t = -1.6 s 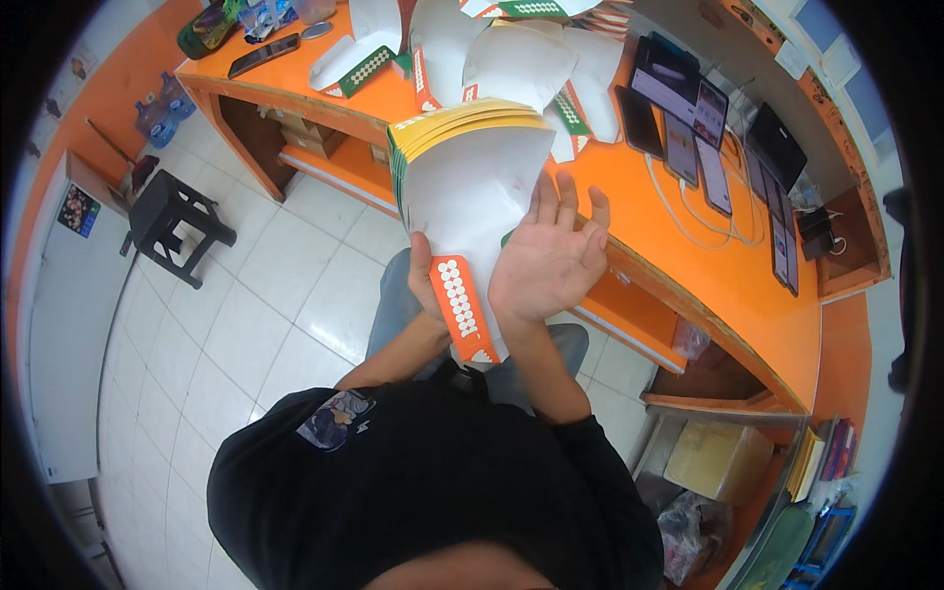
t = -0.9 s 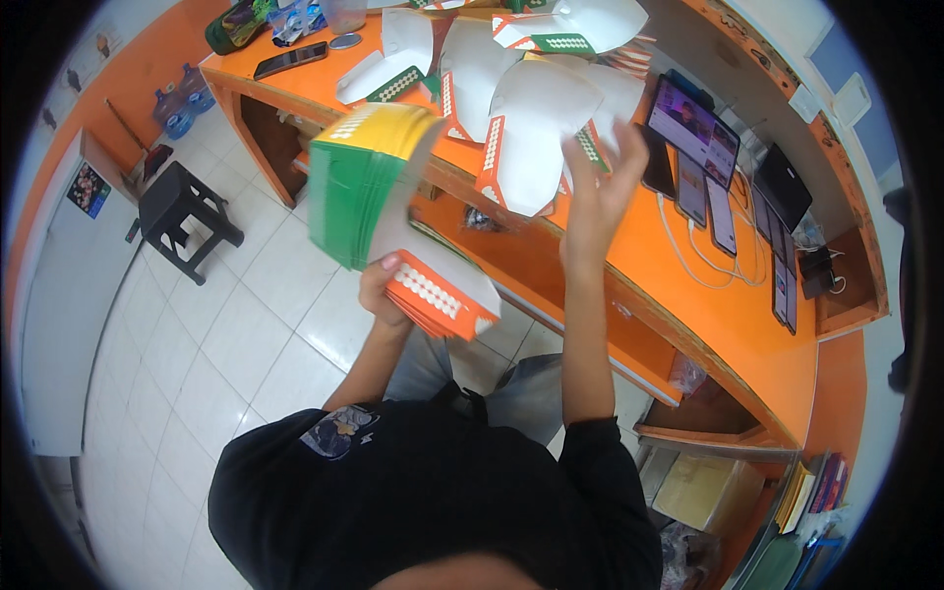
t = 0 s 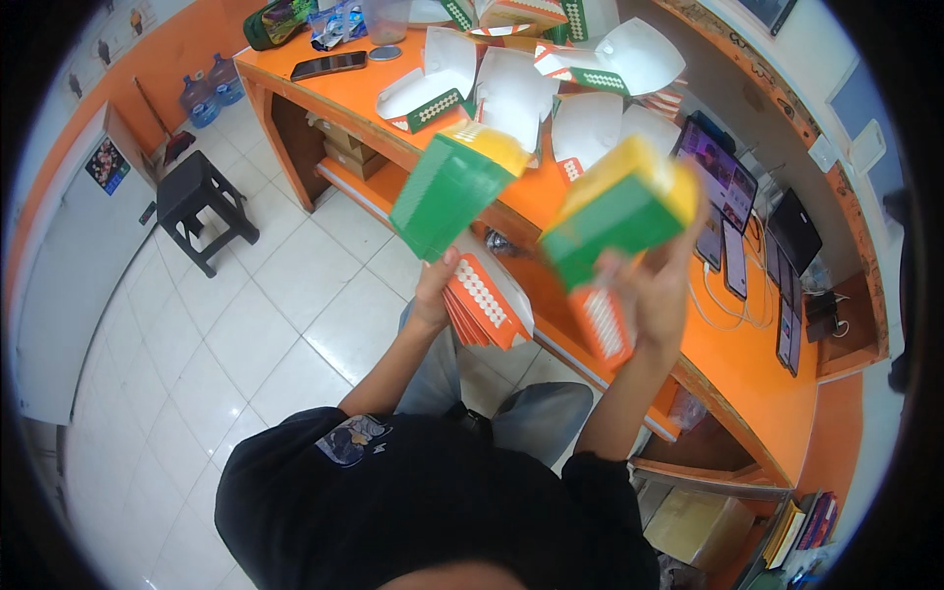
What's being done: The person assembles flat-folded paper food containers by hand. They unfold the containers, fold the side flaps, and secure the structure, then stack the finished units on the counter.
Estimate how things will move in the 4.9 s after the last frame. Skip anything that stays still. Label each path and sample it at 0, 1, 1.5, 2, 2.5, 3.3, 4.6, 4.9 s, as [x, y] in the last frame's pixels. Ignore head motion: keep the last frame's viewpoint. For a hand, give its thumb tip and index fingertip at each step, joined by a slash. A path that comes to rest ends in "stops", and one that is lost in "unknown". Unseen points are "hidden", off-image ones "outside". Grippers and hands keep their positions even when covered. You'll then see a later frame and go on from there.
stack of nested paper food containers: [465, 236] [550, 276] [441, 247] [488, 252] [524, 280] [525, 276] [543, 289] [554, 295]
green, yellow and orange paper container: [617, 243] [596, 282] hidden hidden hidden hidden hidden hidden
green, yellow and orange paper container: [614, 65] [614, 65] [640, 154] [697, 302] [579, 332] [577, 342] [595, 335] [602, 329]
left hand: [433, 248]/[463, 229] [541, 339]/[556, 295] [433, 273]/[458, 231] [470, 264]/[506, 249] [507, 290]/[539, 291] [495, 327]/[525, 299] [489, 308]/[532, 285] [521, 320]/[546, 292]
right hand: [592, 250]/[680, 164] [575, 271]/[650, 219] [644, 149]/[667, 105] [731, 229]/[723, 233] [538, 309]/[641, 301] [545, 326]/[628, 267] [561, 330]/[665, 260] [557, 321]/[662, 257]

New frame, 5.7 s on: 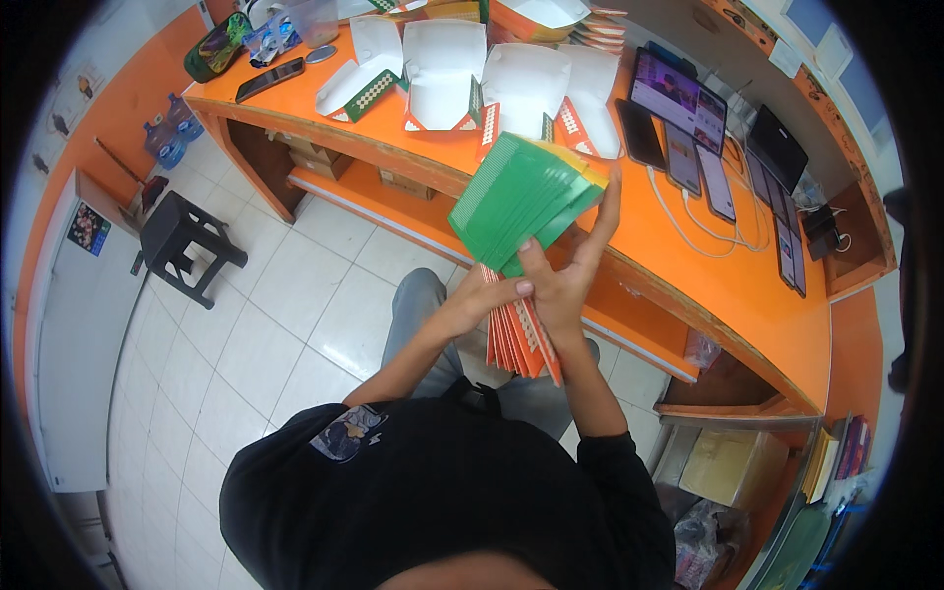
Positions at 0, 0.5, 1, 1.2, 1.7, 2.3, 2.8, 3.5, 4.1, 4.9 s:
stack of nested paper food containers: [519, 248] [448, 242] [458, 270] [458, 268] [500, 289] [428, 242] [418, 227] [515, 308] [423, 252] [453, 294]
left hand: [522, 285]/[529, 248] [391, 241]/[494, 210] [403, 250]/[505, 246] [402, 265]/[518, 252] [475, 272]/[470, 203] [346, 206]/[384, 178] [367, 211]/[394, 191] [497, 292]/[510, 279] [326, 266]/[346, 213] [406, 312]/[411, 186]
right hand: [523, 236]/[606, 172] [591, 213]/[605, 164] [459, 265]/[524, 136] [468, 259]/[517, 144] [583, 189]/[552, 177] [469, 306]/[494, 233] [482, 269]/[530, 224] [609, 270]/[574, 287] [545, 223]/[533, 234] [453, 215]/[485, 172]

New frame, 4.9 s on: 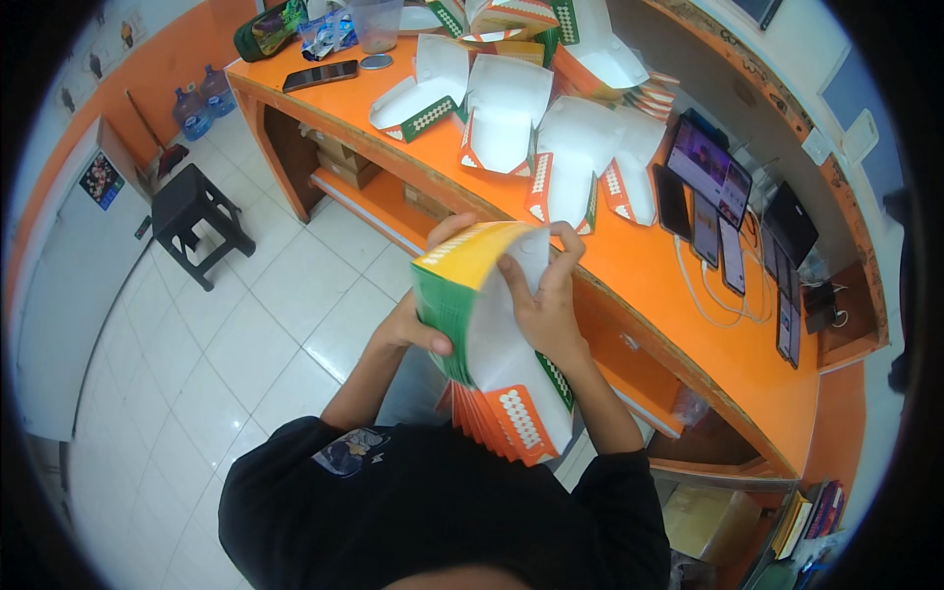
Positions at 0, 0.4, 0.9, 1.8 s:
stack of nested paper food containers: [491, 336] [478, 307] [476, 301] [593, 252]
green, yellow and orange paper container: [572, 161] [571, 165] [619, 138] [621, 255]
left hand: [450, 350]/[462, 222] [383, 294]/[424, 257] [416, 301]/[406, 221] [591, 239]/[549, 125]
right hand: [502, 260]/[539, 224] [556, 111]/[620, 91] [601, 85]/[656, 56] [576, 189]/[607, 116]

